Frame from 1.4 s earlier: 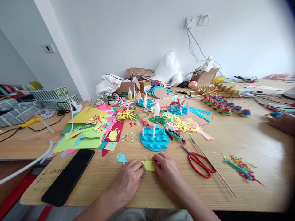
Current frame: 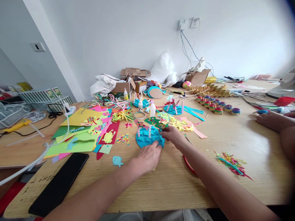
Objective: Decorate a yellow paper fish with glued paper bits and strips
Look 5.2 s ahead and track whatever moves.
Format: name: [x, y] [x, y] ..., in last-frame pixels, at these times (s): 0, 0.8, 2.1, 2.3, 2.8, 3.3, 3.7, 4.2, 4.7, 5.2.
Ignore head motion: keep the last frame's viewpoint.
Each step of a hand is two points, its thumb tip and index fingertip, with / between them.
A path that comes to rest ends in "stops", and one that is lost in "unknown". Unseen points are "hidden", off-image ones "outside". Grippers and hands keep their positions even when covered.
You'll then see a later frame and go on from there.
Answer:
long wooden skewer: [189, 140] [189, 140] [189, 140] [189, 140] [210, 163] [213, 160] [213, 158] [184, 139] [176, 134] [176, 133]
left hand: [157, 154]/[162, 150] [151, 147]/[156, 142] [163, 123]/[165, 122] [166, 123]/[166, 123] [163, 123]/[163, 124] stops
right hand: [159, 133]/[160, 134] [160, 133]/[161, 134] [162, 135]/[163, 138] [162, 135]/[162, 138] [199, 149]/[201, 154] [211, 163]/[203, 162] [196, 156]/[193, 159] [174, 140]/[169, 141] [169, 135]/[166, 139] [169, 133]/[171, 141]

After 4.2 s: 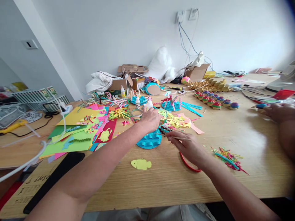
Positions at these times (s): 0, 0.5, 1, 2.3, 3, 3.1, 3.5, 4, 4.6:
long wooden skewer: [175, 137] [169, 132] [170, 130] [169, 129] [167, 127] stops
left hand: [158, 120]/[158, 121] [157, 120]/[158, 121] [158, 120]/[158, 121] [158, 120]/[158, 121] [158, 120]/[158, 122] [158, 120]/[158, 122] [158, 119]/[158, 121] [157, 120]/[157, 121] [152, 117]/[156, 113]
right hand: [169, 137]/[164, 138] [164, 132]/[161, 136] [165, 130]/[166, 138] [163, 130]/[163, 135] [162, 129]/[162, 135] stops

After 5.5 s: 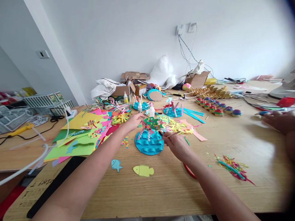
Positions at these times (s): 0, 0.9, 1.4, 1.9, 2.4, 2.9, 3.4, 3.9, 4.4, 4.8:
left hand: [141, 120]/[146, 117] [144, 134]/[145, 133] [140, 135]/[143, 134] [143, 130]/[144, 123] [143, 127]/[144, 124] [144, 127]/[144, 125] [143, 128]/[144, 126] [145, 137]/[146, 134] [140, 133]/[141, 134] [138, 134]/[138, 134]

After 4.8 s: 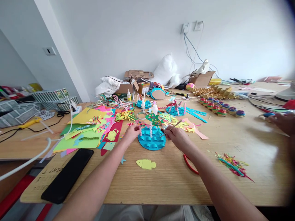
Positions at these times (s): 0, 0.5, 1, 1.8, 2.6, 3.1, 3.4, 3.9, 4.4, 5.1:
long wooden skewer: [171, 128] [175, 131] [176, 133] [183, 143] [196, 143] [160, 134] [157, 136] [156, 136] [158, 131] [179, 148]
right hand: [166, 130]/[168, 137] [167, 133]/[168, 139] [169, 134]/[167, 139] [173, 144]/[168, 142] [183, 138]/[179, 140] [152, 135]/[149, 136] [149, 138]/[146, 139] [150, 137]/[146, 139] [152, 131]/[149, 135] [166, 144]/[163, 145]

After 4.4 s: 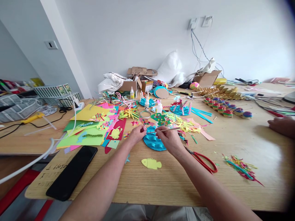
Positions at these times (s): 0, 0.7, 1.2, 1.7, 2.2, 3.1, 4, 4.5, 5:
long wooden skewer: [164, 130] [193, 152] [170, 138] [166, 134] [166, 135] [165, 145] [164, 145] [163, 144] [160, 140]
right hand: [158, 131]/[155, 135] [175, 145]/[170, 145] [158, 136]/[154, 138] [157, 133]/[154, 136] [158, 134]/[155, 138] [155, 141]/[150, 144] [157, 141]/[152, 143] [155, 139]/[151, 142] [156, 137]/[152, 140]

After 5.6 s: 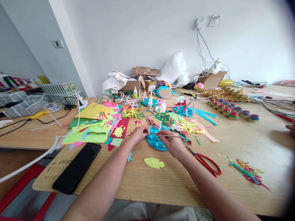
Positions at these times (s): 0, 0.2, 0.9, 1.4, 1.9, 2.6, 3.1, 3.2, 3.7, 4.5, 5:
long wooden skewer: [166, 136] [166, 136] [169, 138] [197, 149] [222, 171] [206, 145] stops
right hand: [160, 135]/[156, 137] [161, 135]/[156, 137] [160, 136]/[156, 139] [174, 142]/[169, 142] [213, 167]/[200, 159] [178, 137]/[175, 136] [167, 134]/[168, 132] [168, 135]/[169, 133] [169, 137]/[170, 136] stops

